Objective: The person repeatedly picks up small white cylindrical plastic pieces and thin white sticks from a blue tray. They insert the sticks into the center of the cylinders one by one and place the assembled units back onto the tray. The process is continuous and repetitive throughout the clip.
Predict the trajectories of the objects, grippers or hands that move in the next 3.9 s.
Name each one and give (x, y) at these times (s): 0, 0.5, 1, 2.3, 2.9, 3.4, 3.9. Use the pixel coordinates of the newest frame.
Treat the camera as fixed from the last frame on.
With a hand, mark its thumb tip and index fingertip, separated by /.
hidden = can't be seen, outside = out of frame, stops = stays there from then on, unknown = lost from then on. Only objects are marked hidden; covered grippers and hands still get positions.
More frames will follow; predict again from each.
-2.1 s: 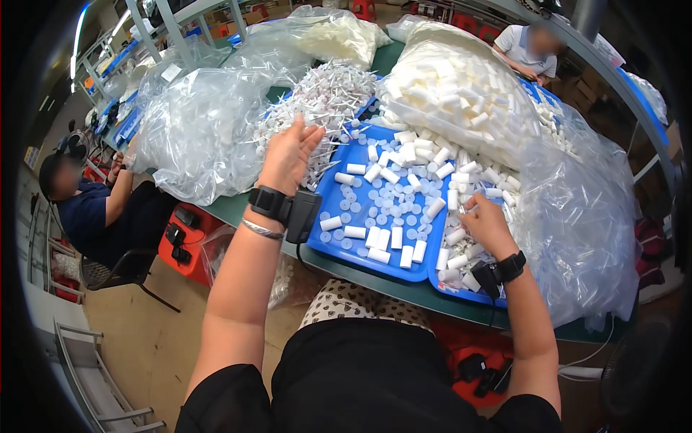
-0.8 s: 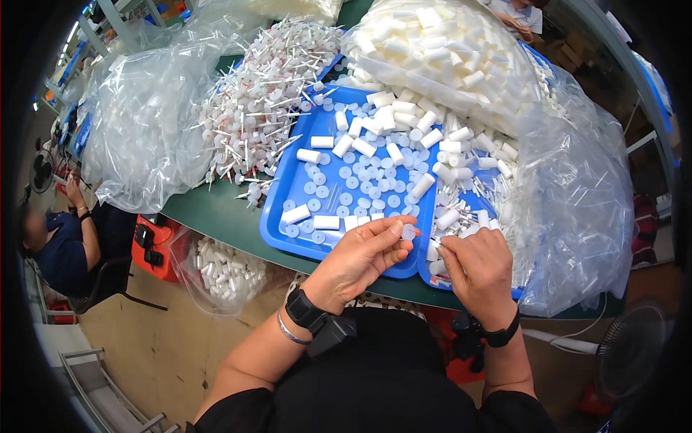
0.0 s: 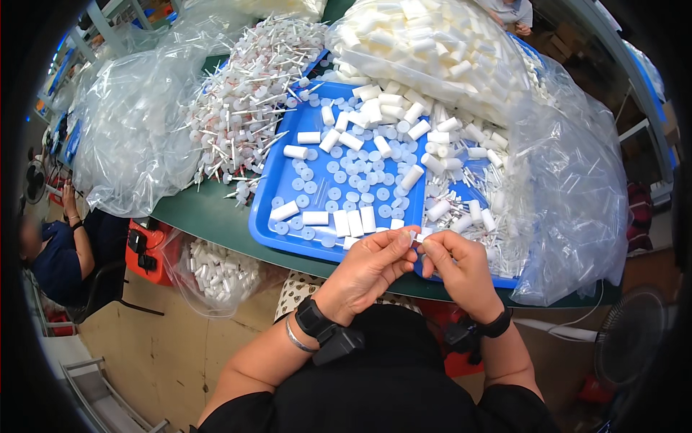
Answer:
translucent round plastic cap: (412, 235) (390, 217) (395, 219) (411, 214) hidden hidden hidden
thin white stick: (421, 238) (406, 231) (410, 230) (426, 220) hidden hidden hidden
left hand: (403, 234)/(418, 232) (376, 211)/(392, 215) (385, 215)/(398, 212) (403, 214)/(412, 203) (251, 120)/(272, 118) (369, 202)/(375, 180) (369, 202)/(370, 195)
right hand: (423, 251)/(422, 252) (464, 206)/(460, 201) (468, 185)/(467, 186) (439, 225)/(442, 219) (480, 175)/(480, 167) (466, 179)/(471, 179) (475, 183)/(476, 175)

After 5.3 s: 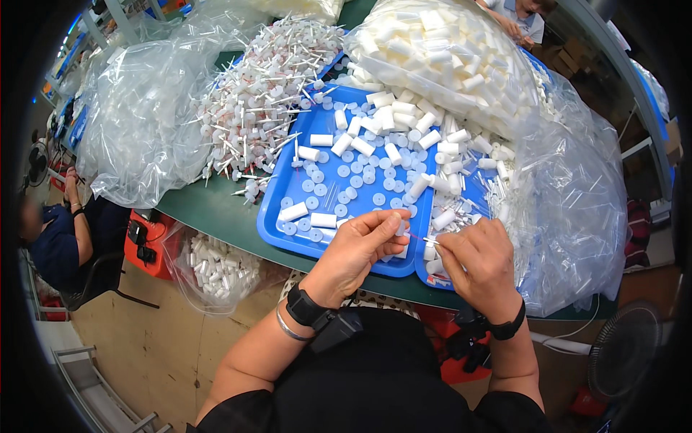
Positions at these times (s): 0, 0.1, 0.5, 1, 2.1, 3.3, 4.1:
left hand: (394, 215)/(408, 215) (394, 215)/(408, 216) (401, 223)/(412, 220) (398, 220)/(410, 220) (397, 219)/(406, 219) (406, 227)/(415, 218) (320, 125)/(329, 121)
right hand: (443, 249)/(445, 242) (442, 250)/(443, 243) (441, 248)/(446, 244) (441, 248)/(446, 247) (471, 184)/(471, 184) (436, 243)/(442, 237) (492, 186)/(495, 184)

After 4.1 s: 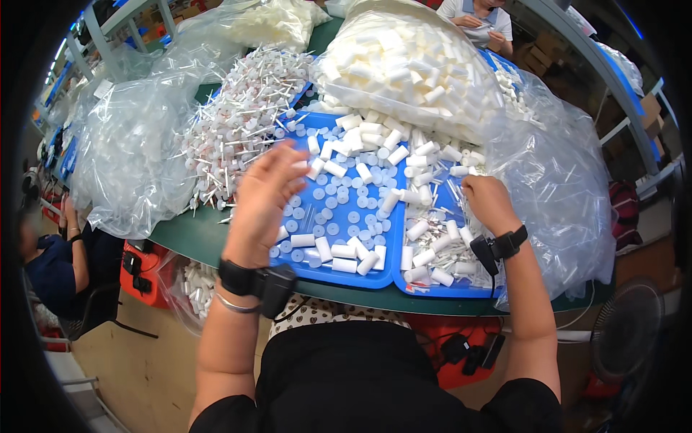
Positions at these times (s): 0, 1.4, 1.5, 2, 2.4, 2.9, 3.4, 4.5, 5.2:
translucent round plastic cap: hidden (372, 239) (372, 240) (386, 248) (389, 249) (376, 239) (360, 229) (378, 240) hidden
thin white stick: hidden (397, 250) (397, 251) (394, 253) (395, 254) (391, 248) (382, 238) (389, 246) hidden
left hand: (289, 155)/(298, 150) (358, 236)/(379, 235) (358, 237)/(379, 235) (376, 248)/(390, 243) (379, 251)/(393, 245) (366, 239)/(376, 232) (350, 229)/(362, 222) (368, 243)/(380, 232) (280, 162)/(289, 155)
right hand: (464, 192)/(467, 189) (409, 259)/(412, 255) (410, 258)/(414, 254) (407, 258)/(411, 256) (398, 258)/(395, 261) (444, 206)/(451, 206) (425, 240)/(423, 232) (398, 254)/(396, 254) (459, 218)/(460, 209)

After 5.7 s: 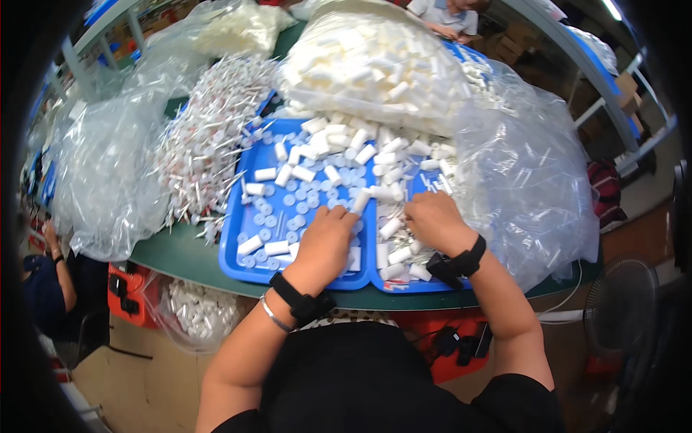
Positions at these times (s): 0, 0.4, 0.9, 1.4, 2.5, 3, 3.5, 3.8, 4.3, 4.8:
translucent round plastic cap: hidden hidden (353, 234) (361, 243) (346, 239) (346, 237) (332, 227) (339, 231) (343, 237) (364, 247)
thin white stick: hidden (410, 209) (405, 223) (390, 239) (364, 249) (363, 243) (355, 233) (359, 236) (362, 241) (373, 249)
left hand: (349, 236)/(356, 221) (339, 225)/(337, 215) (341, 228)/(351, 225) (348, 237)/(364, 233) (337, 235)/(351, 234) (335, 233)/(348, 229) (317, 223)/(333, 216) (326, 228)/(339, 220) (332, 233)/(347, 226) (353, 247)/(365, 236)
right hand: (412, 220)/(414, 218) (410, 215)/(417, 206) (413, 231)/(413, 221) (401, 244)/(403, 239) (416, 200)/(416, 200) (435, 192)/(435, 190) (391, 241)/(384, 230) (388, 249)/(382, 234) (387, 249)/(383, 236) (376, 246)/(367, 237)

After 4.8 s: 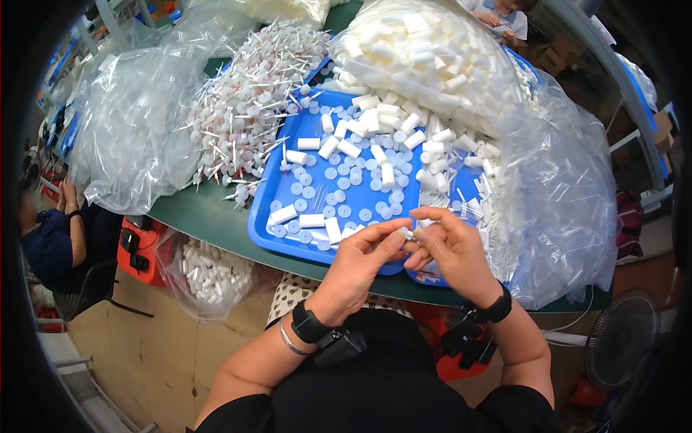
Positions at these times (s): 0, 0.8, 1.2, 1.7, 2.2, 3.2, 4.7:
thin white stick: hidden hidden hidden (436, 222) (419, 231) (418, 231) (410, 232)
left hand: (396, 231)/(406, 221) (378, 221)/(383, 206) (382, 217)/(380, 209) (391, 225)/(397, 207) (379, 217)/(393, 214) (390, 225)/(400, 223) (380, 217)/(393, 216)
right hand: (419, 233)/(409, 223) (448, 220)/(458, 219) (457, 215)/(461, 215) (448, 229)/(448, 220) (433, 242)/(434, 237) (431, 240)/(432, 234) (471, 193)/(470, 187)

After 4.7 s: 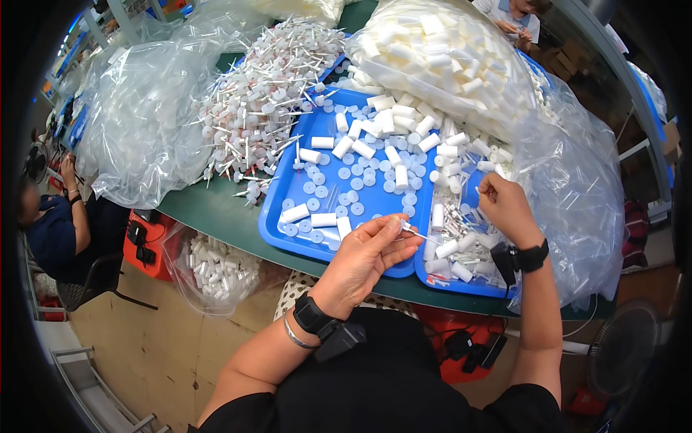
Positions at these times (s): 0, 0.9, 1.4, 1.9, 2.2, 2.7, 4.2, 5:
left hand: (392, 219)/(405, 219) (399, 223)/(410, 216) (299, 121)/(318, 122) (401, 223)/(410, 205) (402, 217)/(405, 204) (394, 215)/(411, 216) (401, 226)/(413, 225) (394, 222)/(407, 224)
right hand: (482, 197)/(481, 192) (436, 239)/(435, 235) (472, 206)/(469, 197) (460, 209)/(463, 211) (470, 213)/(473, 208) (441, 246)/(449, 242) (443, 257)/(438, 243) (463, 208)/(462, 210)

